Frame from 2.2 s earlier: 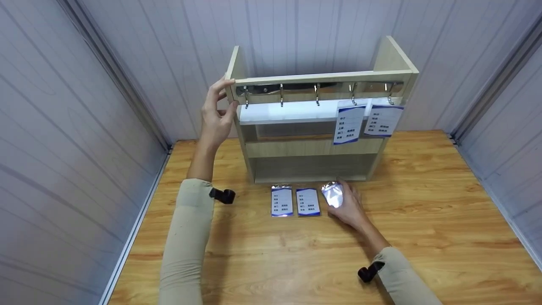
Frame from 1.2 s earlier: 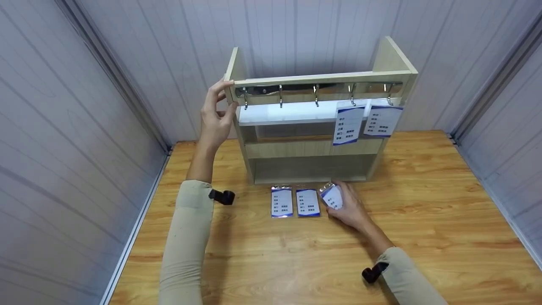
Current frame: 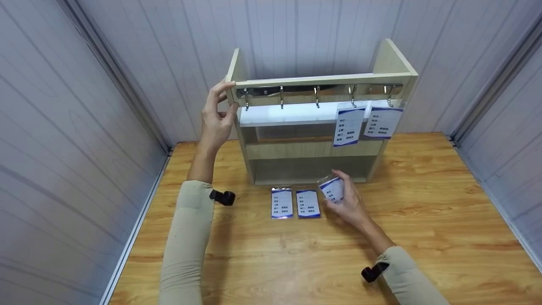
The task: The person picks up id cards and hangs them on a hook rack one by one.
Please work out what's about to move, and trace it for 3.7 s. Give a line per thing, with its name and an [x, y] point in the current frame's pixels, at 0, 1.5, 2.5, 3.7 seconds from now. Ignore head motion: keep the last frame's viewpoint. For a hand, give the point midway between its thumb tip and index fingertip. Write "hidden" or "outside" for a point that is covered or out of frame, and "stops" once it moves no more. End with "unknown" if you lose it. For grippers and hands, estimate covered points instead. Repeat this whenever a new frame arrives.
blue and white ID card: [333, 189] [327, 173] [321, 149] [322, 125]
right hand: [328, 184] [321, 168] [313, 143] [314, 119]

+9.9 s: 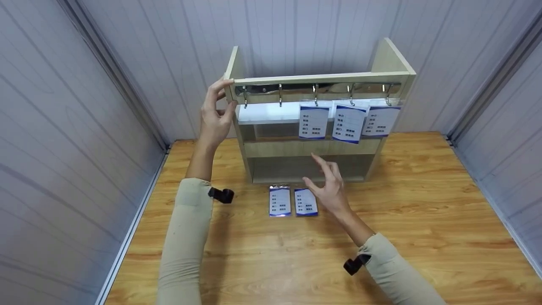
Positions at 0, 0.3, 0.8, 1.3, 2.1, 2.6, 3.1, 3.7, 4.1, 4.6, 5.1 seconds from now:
right hand: [306, 165] [302, 171] [298, 182] [299, 188] [298, 192] [300, 194] [301, 196] [300, 197] [300, 197] [297, 194] [296, 191]

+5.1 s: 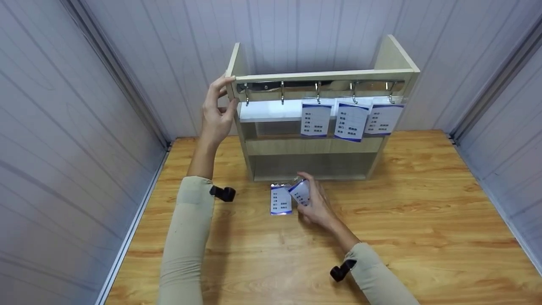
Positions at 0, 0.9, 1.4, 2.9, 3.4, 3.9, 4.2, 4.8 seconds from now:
blue and white ID card: [301, 191] [299, 181] [298, 174] [289, 146] [288, 132] [284, 119] stops
right hand: [297, 189] [295, 177] [292, 169] [282, 140] [281, 127] [278, 116] stops

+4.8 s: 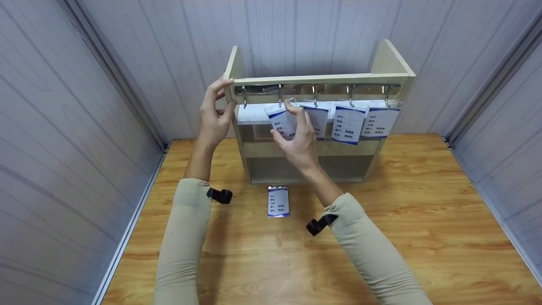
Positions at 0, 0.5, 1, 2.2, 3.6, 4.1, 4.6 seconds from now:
right hand: [276, 118] [275, 118] [275, 117] [278, 124] [285, 156] [283, 168] [276, 180]

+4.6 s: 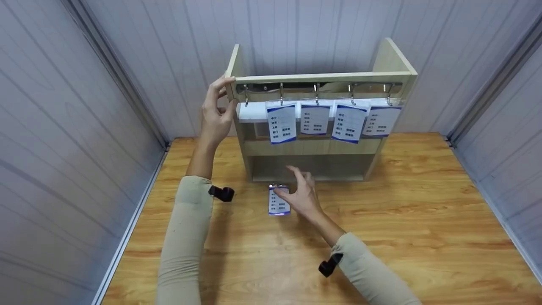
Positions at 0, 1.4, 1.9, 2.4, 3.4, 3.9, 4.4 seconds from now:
blue and white ID card: [279, 200] [277, 198] [276, 198] [272, 199] [273, 191] [274, 189] [273, 184]
right hand: [277, 177] [269, 193] [271, 196] [270, 198] [272, 193] [273, 190] [272, 184]

